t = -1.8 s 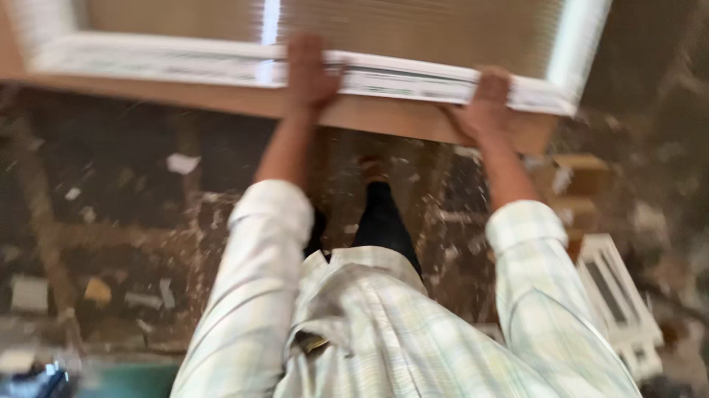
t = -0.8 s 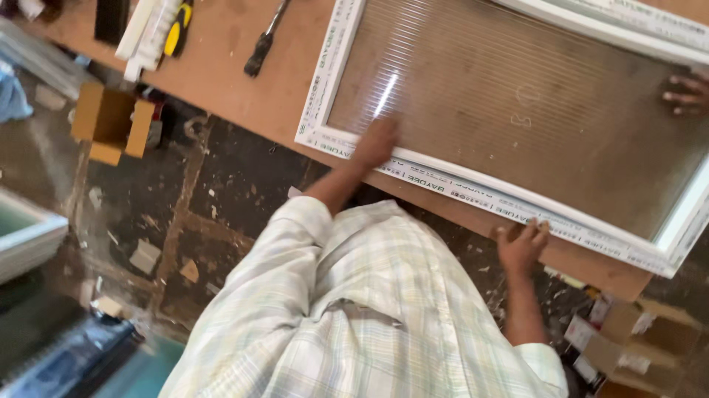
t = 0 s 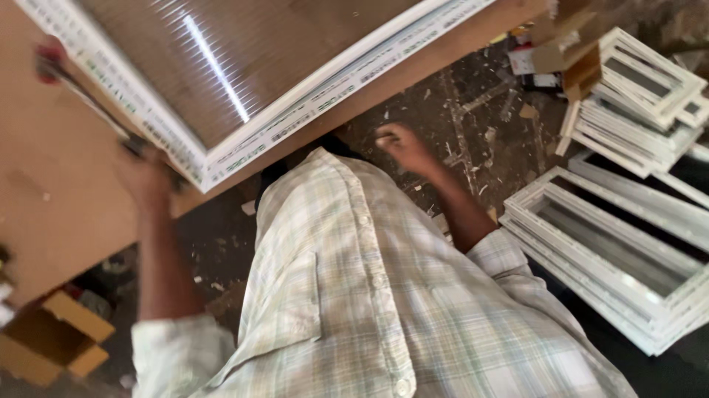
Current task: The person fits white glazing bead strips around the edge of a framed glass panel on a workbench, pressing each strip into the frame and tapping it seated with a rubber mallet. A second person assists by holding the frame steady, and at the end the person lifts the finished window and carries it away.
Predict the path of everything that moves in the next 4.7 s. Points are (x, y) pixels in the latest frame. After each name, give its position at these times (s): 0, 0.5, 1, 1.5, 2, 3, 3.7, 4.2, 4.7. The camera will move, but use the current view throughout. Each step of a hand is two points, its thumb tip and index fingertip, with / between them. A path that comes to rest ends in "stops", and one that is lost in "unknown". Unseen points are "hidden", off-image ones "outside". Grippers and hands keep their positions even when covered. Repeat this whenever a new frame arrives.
red-faced mallet with black grip: (97, 108) (446, 84) (601, 15) outside outside outside outside outside outside
white glazing bead strip: (349, 57) (349, 57) (371, 39) (362, 52) (358, 49) (366, 43) (361, 46) (360, 47) (351, 53)
left hand: (156, 145)/(147, 138) (408, 124)/(402, 105) (383, 73)/(342, 45) (371, 76)/(339, 58) (365, 81)/(337, 55) (371, 77)/(342, 45) (371, 77)/(343, 45) (372, 75)/(344, 42) (368, 67)/(347, 45)
right hand: (377, 141)/(377, 132) (421, 87)/(407, 92) (584, 13)/(574, 19) outside outside outside outside outside outside

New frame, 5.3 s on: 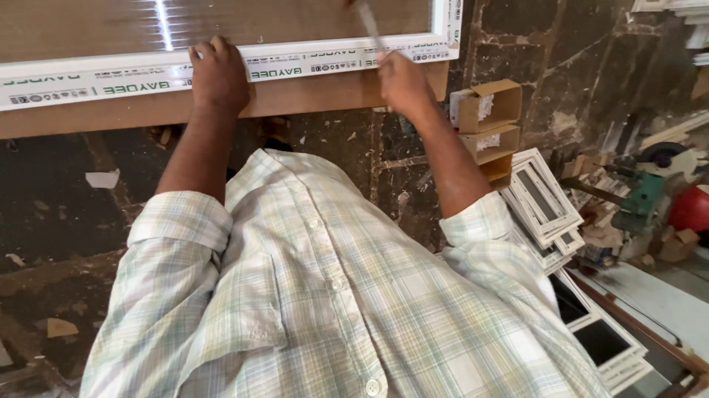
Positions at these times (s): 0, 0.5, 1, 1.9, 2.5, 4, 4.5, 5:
red-faced mallet with black grip: (376, 39) (394, 55) (332, 73) (352, 42) (328, 32) (316, 57) (69, 10) outside
white glazing bead strip: (205, 54) (211, 57) (191, 57) (188, 53) (191, 49) (218, 39) (208, 33) (231, 32)
left hand: (245, 79)/(222, 43) (252, 78)/(230, 41) (251, 68)/(232, 40) (249, 70)/(231, 38) (212, 80)/(189, 35) (182, 76)/(149, 32) (166, 63)/(146, 30) (173, 54)/(154, 33)
right hand: (383, 58)/(383, 73) (400, 65)/(399, 82) (343, 87)/(350, 102) (349, 71)/(356, 88) (317, 60)/(327, 62) (315, 61)/(329, 80) (77, 11)/(113, 39) outside/(17, 110)

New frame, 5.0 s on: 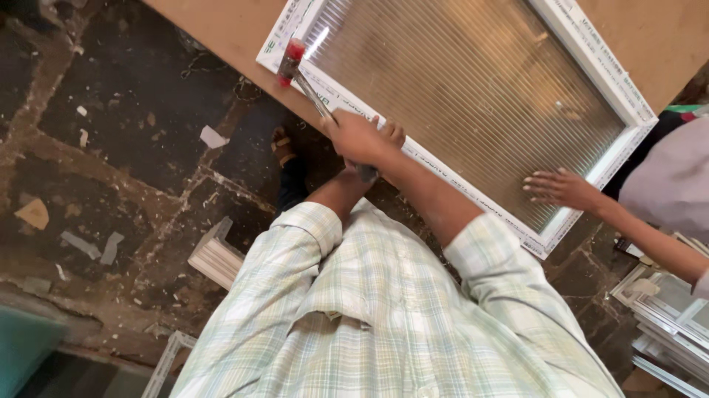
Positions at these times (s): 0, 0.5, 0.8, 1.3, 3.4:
red-faced mallet with black grip: (322, 108) (425, 195) (436, 218) (431, 192) (446, 205)
white glazing bead strip: (408, 143) (408, 141) (421, 153) stops
left hand: (401, 145)/(400, 129) (384, 144)/(397, 122) (415, 162)/(406, 163) (434, 151)/(426, 160) unknown
right hand: (323, 115)/(335, 123) (422, 215)/(430, 213) (435, 237)/(433, 240) (433, 211)/(432, 216) (442, 213)/(435, 223)

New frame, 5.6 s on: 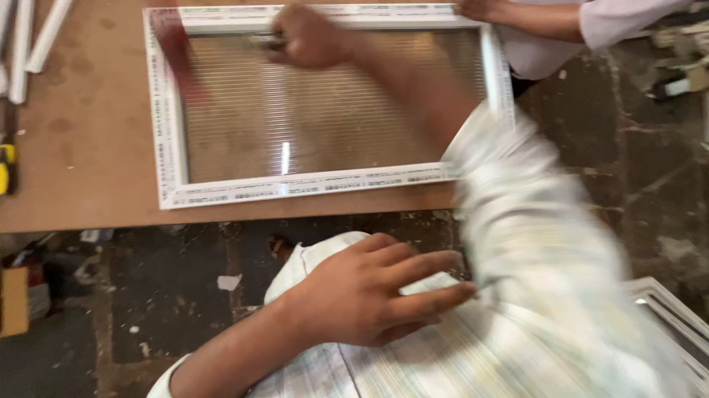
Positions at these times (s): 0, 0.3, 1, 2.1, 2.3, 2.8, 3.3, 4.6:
red-faced mallet with black grip: (227, 46) outside (404, 241) (405, 230) (430, 217) (404, 223) (384, 207) (394, 213)
left hand: (427, 314)/(463, 289) (346, 298)/(357, 265) (283, 297)/(279, 293) (289, 279)/(284, 278) (299, 272)/(293, 272) (291, 273)/(286, 269) (357, 199)/(362, 189) (374, 235)/(368, 209)
right hand: (271, 29)/(284, 40) (296, 5)/(304, 7) (404, 254)/(414, 253) (419, 241)/(420, 241) (426, 234)/(427, 225) (399, 232)/(409, 243) (388, 220)/(399, 222) (382, 227)/(383, 220)

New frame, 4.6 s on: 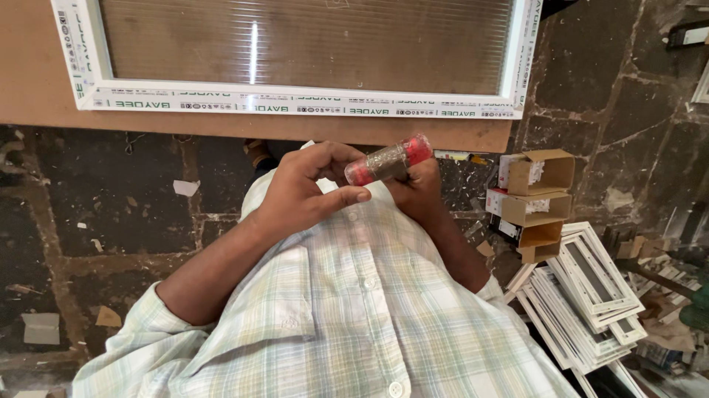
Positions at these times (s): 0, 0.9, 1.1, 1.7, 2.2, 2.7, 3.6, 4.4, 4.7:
red-faced mallet with black grip: (393, 167) (388, 164) (387, 163) (388, 165) (381, 178) (377, 185) (410, 207) (398, 212) (391, 201)
left hand: (367, 198)/(363, 160) (364, 184)/(354, 163) (361, 181)/(350, 167) (364, 182)/(356, 165) (357, 194)/(378, 163) (360, 207)/(378, 168) (392, 235)/(401, 190) (377, 226)/(386, 191) (370, 207)/(381, 178)
right hand: (374, 177)/(375, 168) (372, 171)/(384, 175) (371, 172)/(379, 174) (375, 169)/(389, 174) (376, 175)/(376, 168) (375, 178)/(380, 178) (428, 257)/(448, 208) (401, 273)/(424, 220) (400, 239)/(416, 212)

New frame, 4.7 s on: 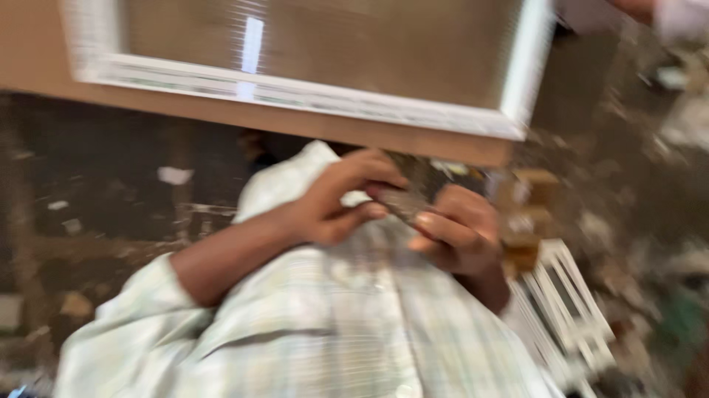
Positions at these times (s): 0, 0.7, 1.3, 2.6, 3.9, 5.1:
red-faced mallet with black grip: (404, 206) (390, 169) (389, 161) (338, 142) (382, 108) (289, 81)
white glazing bead strip: (305, 91) (305, 91) (305, 91) (305, 91) (302, 87) (259, 77)
left hand: (382, 209)/(397, 181) (375, 177)/(382, 152) (385, 177)/(388, 154) (329, 147)/(331, 133) (248, 107)/(245, 72) (250, 105)/(247, 71)
right hand: (408, 245)/(430, 218) (398, 187)/(415, 167) (386, 173)/(402, 143) (344, 154)/(356, 136) (377, 136)/(389, 144) (303, 115)/(320, 131)

